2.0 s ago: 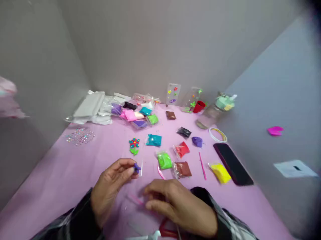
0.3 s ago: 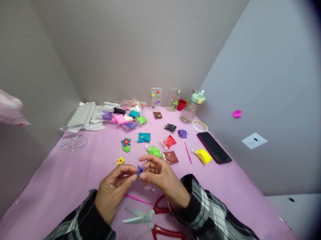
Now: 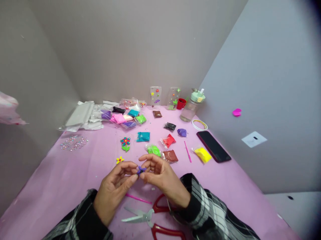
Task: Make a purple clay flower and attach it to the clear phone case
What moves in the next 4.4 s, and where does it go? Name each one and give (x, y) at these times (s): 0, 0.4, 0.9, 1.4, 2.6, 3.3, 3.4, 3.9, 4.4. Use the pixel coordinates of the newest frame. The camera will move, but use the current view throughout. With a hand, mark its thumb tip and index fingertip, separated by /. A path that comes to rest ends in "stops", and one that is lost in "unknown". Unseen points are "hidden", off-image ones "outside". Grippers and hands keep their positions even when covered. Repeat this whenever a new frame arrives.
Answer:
left hand: (136, 173)/(136, 169) (136, 171)/(135, 168) (136, 172)/(136, 168) (134, 171)/(134, 168) (133, 171)/(134, 176) (139, 173)/(138, 179) (140, 174)/(139, 180) (139, 173)/(139, 176) (135, 177)/(133, 173)
right hand: (138, 179)/(140, 161) (135, 181)/(138, 161) (135, 179)/(138, 162) (137, 174)/(140, 172) (139, 172)/(140, 172) (139, 171)/(139, 166) (140, 171)/(139, 166) (141, 169)/(140, 169) (141, 168)/(141, 168)

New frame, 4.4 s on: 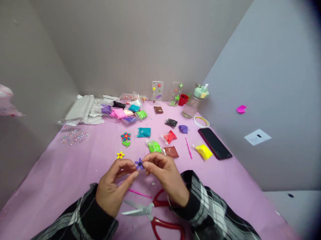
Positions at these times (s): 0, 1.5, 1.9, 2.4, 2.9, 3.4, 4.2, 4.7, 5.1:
left hand: (136, 172)/(133, 168) (132, 169)/(134, 166) (132, 169)/(134, 166) (133, 168)/(135, 165) (133, 168)/(136, 165) (134, 168)/(136, 166) (130, 163)/(135, 162) (133, 164)/(133, 166) (133, 164)/(134, 164)
right hand: (142, 163)/(142, 163) (139, 169)/(142, 165) (138, 166)/(141, 167) (143, 162)/(140, 160) (140, 166)/(141, 166) (141, 165)/(142, 167) (141, 167)/(140, 166) (141, 165)/(142, 162) (139, 169)/(140, 168)

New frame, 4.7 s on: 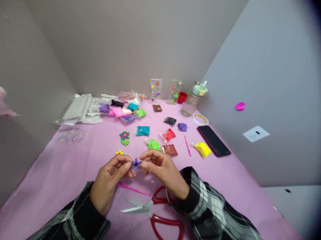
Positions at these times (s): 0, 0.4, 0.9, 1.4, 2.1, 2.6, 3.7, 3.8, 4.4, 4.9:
right hand: (140, 163)/(140, 160) (137, 167)/(138, 166) (139, 164)/(139, 167) (137, 168)/(139, 165) (138, 166)/(138, 166) (144, 158)/(137, 168) (140, 163)/(138, 166) stops

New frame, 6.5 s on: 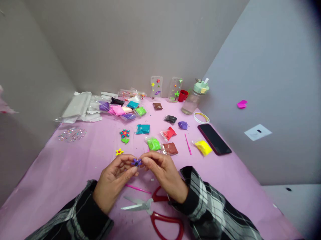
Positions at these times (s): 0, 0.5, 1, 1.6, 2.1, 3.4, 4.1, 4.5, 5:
left hand: (137, 166)/(137, 161) (135, 165)/(134, 160) (131, 162)/(133, 163) (131, 162)/(134, 163) (132, 163)/(132, 161) (132, 162)/(133, 162) (134, 164)/(134, 163) (132, 164)/(132, 163) (130, 160)/(133, 158)
right hand: (142, 158)/(138, 164) (137, 165)/(138, 165) (137, 166)/(138, 166) (137, 165)/(138, 165) (138, 163)/(139, 161) (138, 163)/(138, 162) (137, 163)/(138, 164) (136, 167)/(139, 162) (137, 164)/(137, 165)

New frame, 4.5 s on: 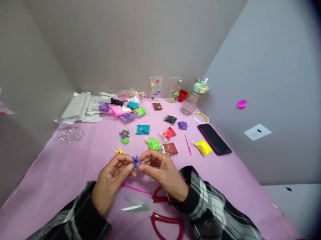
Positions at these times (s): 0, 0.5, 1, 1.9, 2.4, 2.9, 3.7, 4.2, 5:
purple clay flower: (136, 161) (135, 164) (135, 165) (138, 169) (137, 169) (138, 165) stops
right hand: (136, 168)/(139, 163) (137, 164)/(137, 166) (136, 168)/(136, 166) (138, 165)/(140, 167) (137, 167)/(139, 165) (139, 165)/(141, 162) (138, 166)/(140, 163) (141, 159)/(140, 160) (135, 170)/(141, 166)

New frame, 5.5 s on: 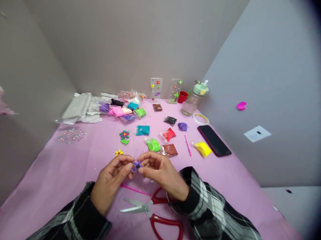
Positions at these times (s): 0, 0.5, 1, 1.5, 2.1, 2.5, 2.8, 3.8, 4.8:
right hand: (135, 171)/(137, 162) (136, 172)/(140, 162) (138, 167)/(141, 159) (140, 165)/(140, 166) (138, 165)/(140, 166) (138, 165)/(139, 166) (138, 165)/(139, 166) (138, 167)/(138, 167) (134, 176)/(137, 169)

